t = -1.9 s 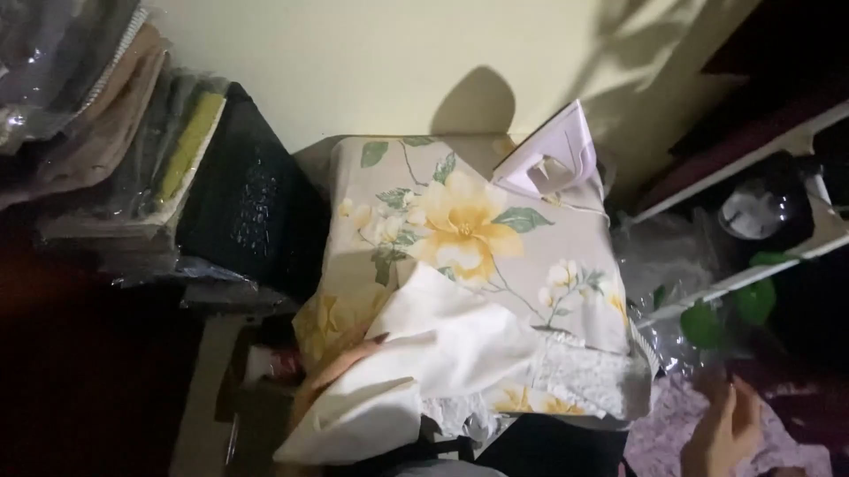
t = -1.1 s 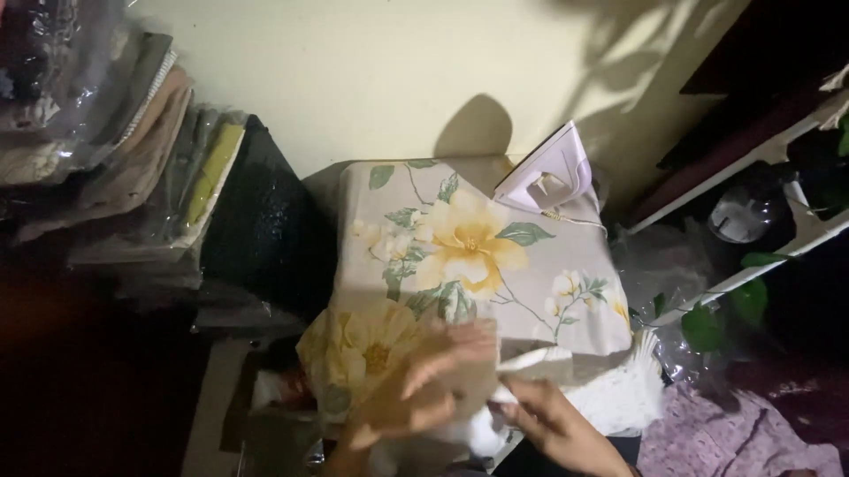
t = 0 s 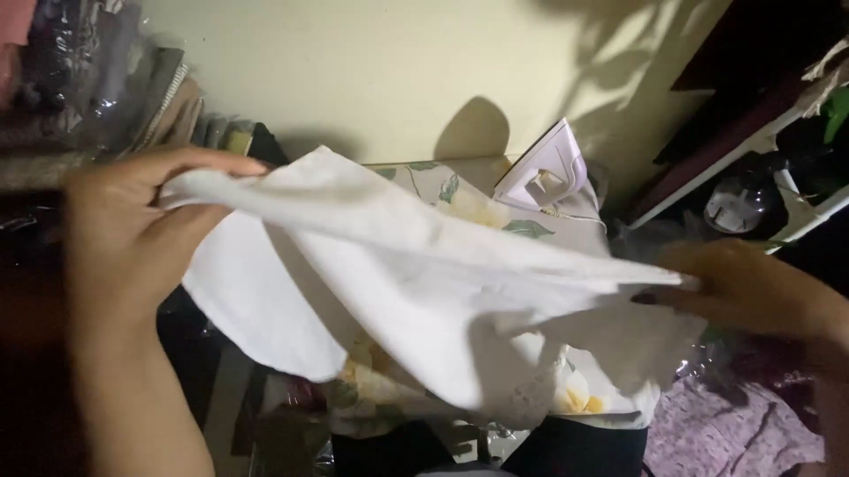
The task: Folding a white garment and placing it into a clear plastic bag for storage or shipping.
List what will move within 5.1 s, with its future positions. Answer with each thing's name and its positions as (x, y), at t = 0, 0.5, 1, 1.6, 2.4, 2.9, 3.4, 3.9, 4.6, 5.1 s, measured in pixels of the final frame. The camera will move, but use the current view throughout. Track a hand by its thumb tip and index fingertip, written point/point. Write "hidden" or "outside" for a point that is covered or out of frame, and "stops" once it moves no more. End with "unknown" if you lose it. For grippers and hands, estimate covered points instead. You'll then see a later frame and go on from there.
white blouse with lace sleeves: (438, 285) (452, 318) (476, 314) (481, 316) (486, 328) (473, 330) (518, 363) (522, 357) (485, 322) (485, 323)
left hand: (238, 190)/(256, 161) (188, 238)/(155, 261) (323, 366)/(326, 360) (370, 323)/(342, 318) (348, 336)/(354, 328) (344, 344)/(348, 332) (260, 423)/(272, 388) (259, 354)/(255, 311) (357, 294)/(340, 293) (351, 281)/(352, 282)
right hand: (652, 297)/(635, 283) (757, 333)/(738, 313) (621, 390)/(612, 369) (619, 378)/(623, 389) (648, 377)/(638, 358) (599, 404)/(612, 413) (752, 363)/(807, 339) (766, 226)/(739, 263) (614, 307)/(641, 294) (644, 269)/(640, 253)

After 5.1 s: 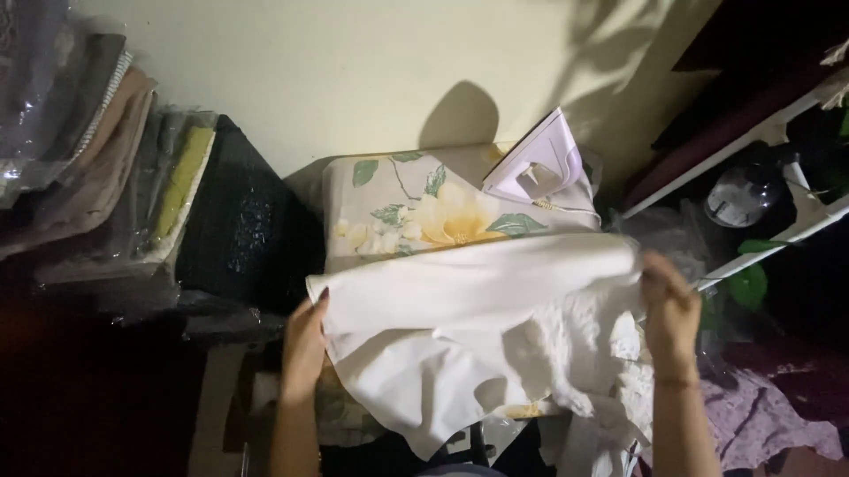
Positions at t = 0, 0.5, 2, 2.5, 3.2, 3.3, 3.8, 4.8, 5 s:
white blouse with lace sleeves: (478, 331) (483, 322) (469, 342) (468, 343) (474, 319) (475, 308) (473, 311) (479, 335) (479, 351)
left hand: (333, 289)/(335, 289) (342, 323)/(322, 304) (356, 449)/(349, 416) (294, 331)/(298, 331) (312, 224)/(304, 223) (320, 218)/(307, 214) (330, 320)/(315, 311) (335, 438)/(324, 391) (338, 462)/(330, 421)
right hand: (644, 272)/(640, 253) (625, 269)/(627, 252) (636, 337)/(619, 333) (603, 287)/(603, 292) (636, 228)/(634, 225) (633, 217)/(632, 210) (621, 340)/(621, 338) (683, 368)/(675, 344) (690, 379)/(689, 360)

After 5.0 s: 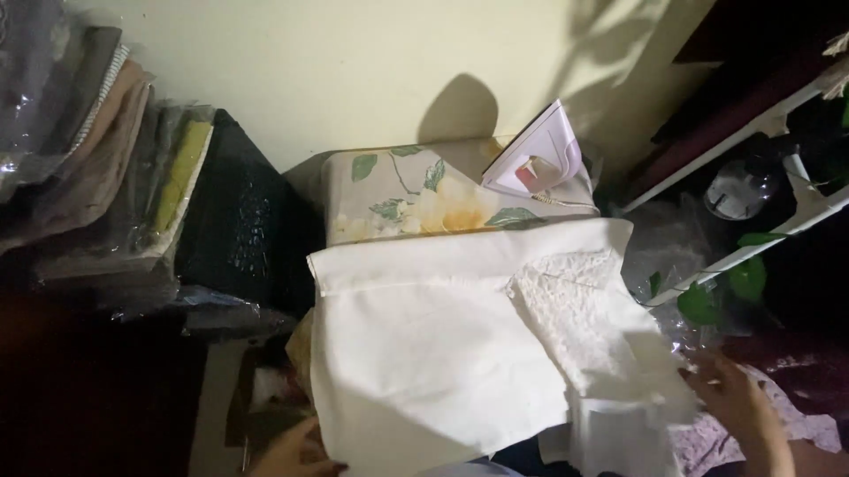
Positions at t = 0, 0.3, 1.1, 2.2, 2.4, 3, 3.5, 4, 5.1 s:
white blouse with lace sleeves: (478, 344) (476, 334) stops
lilac clothes iron: (537, 158) (537, 158) (537, 158) (486, 251) (424, 259) (507, 250) (458, 250) (385, 256) (553, 192)
left hand: (338, 454)/(330, 414) (312, 316)/(300, 306) (326, 269)/(320, 269) (325, 275)/(327, 267) (320, 272)/(313, 260) (312, 284)/(306, 269) (306, 284)/(295, 274) (323, 284)/(304, 268) (528, 376)/(523, 366)
right hand: (688, 371)/(687, 352) (624, 312)/(627, 301) (593, 207)/(612, 184) (453, 251)/(470, 229) (390, 262)/(405, 236) (460, 251)/(474, 222) (418, 267)/(428, 231) (362, 255)/(366, 239) (527, 214)/(526, 185)

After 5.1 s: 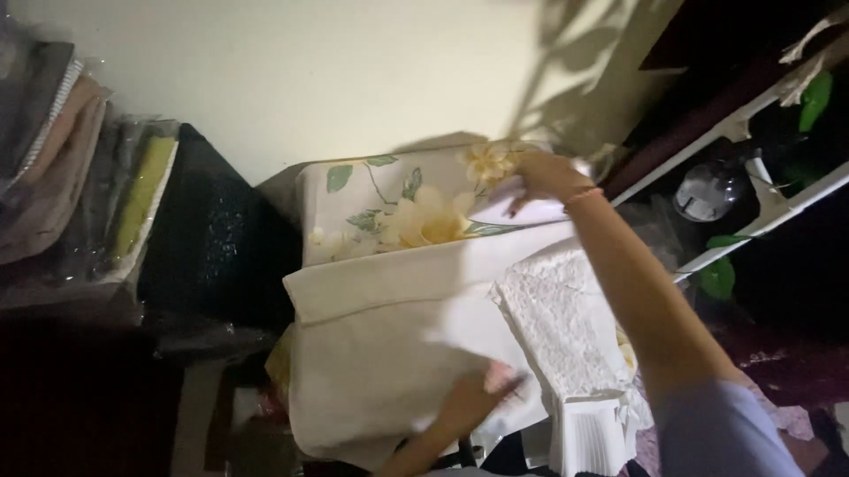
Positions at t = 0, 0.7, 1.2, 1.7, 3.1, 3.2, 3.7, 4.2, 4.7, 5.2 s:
lilac clothes iron: (531, 199) (515, 193) (517, 192) (517, 193) (547, 381) (559, 350) (480, 349) (365, 380) (576, 338) (576, 304)
left hand: (512, 384)/(507, 374) (507, 372)/(524, 360) (418, 307)/(400, 293) (380, 261)/(372, 269) (307, 354)/(292, 360) (297, 347)/(283, 354) (287, 349)/(281, 346) (255, 378)/(250, 372) (308, 364)/(287, 341) (309, 317)/(273, 301)
right hand: (506, 222)/(505, 192) (492, 213)/(506, 188) (494, 211)/(507, 187) (494, 213)/(505, 182) (526, 393)/(548, 357) (539, 356)/(576, 332) (430, 359)/(441, 322) (337, 398)/(325, 370) (531, 329)/(550, 298) (545, 289)/(569, 275)

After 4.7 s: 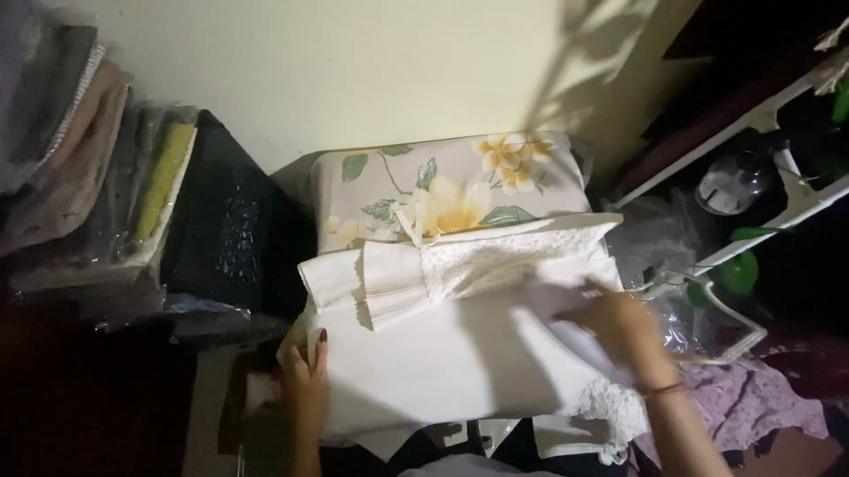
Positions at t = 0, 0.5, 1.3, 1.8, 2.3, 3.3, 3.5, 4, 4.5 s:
lilac clothes iron: (590, 327) (591, 294) (533, 330) (403, 318) (473, 272) (370, 354) (419, 378) (612, 337) (584, 342)
left hand: (322, 349)/(301, 326) (324, 303)/(288, 287) (407, 255)/(427, 234) (401, 236)/(414, 224) (398, 219)/(414, 213) (402, 245)/(419, 239) (392, 261)/(417, 252) (332, 287)/(345, 270) (412, 303)/(421, 268)
right hand: (546, 317)/(565, 288) (561, 278)/(585, 265) (511, 324)/(520, 294) (388, 311)/(388, 305) (441, 261)/(452, 232) (338, 356)/(348, 333) (388, 399)/(393, 358) (571, 315)/(596, 302) (559, 334)/(571, 304)

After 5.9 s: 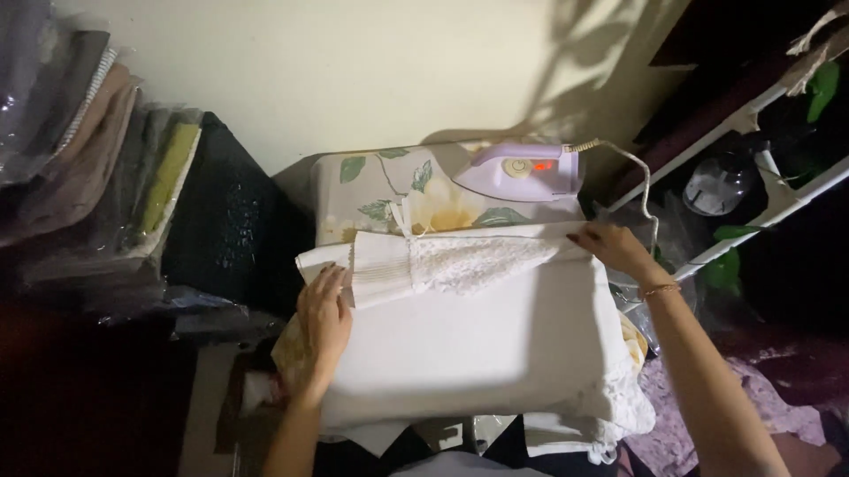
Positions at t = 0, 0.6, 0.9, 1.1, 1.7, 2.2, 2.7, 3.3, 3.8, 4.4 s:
white blouse with lace sleeves: (464, 329) (463, 325) (465, 329) (462, 325) (458, 328) (466, 332) (456, 298) stops
left hand: (344, 291)/(347, 272) (348, 271)/(339, 270) (347, 280)/(327, 266) (277, 357)/(277, 359) (391, 443)/(386, 420) (345, 412)/(363, 405) (329, 336)/(317, 324) (320, 343)/(316, 344) (317, 325)/(316, 317) (326, 314)/(318, 307)
right hand: (569, 238)/(577, 240) (556, 228)/(561, 223) (575, 247)/(587, 239) (656, 345)/(659, 346) (635, 417)/(626, 407) (714, 382)/(687, 366) (598, 302)/(611, 289) (605, 216)/(603, 206) (613, 181)/(605, 165) (529, 170)/(521, 138)

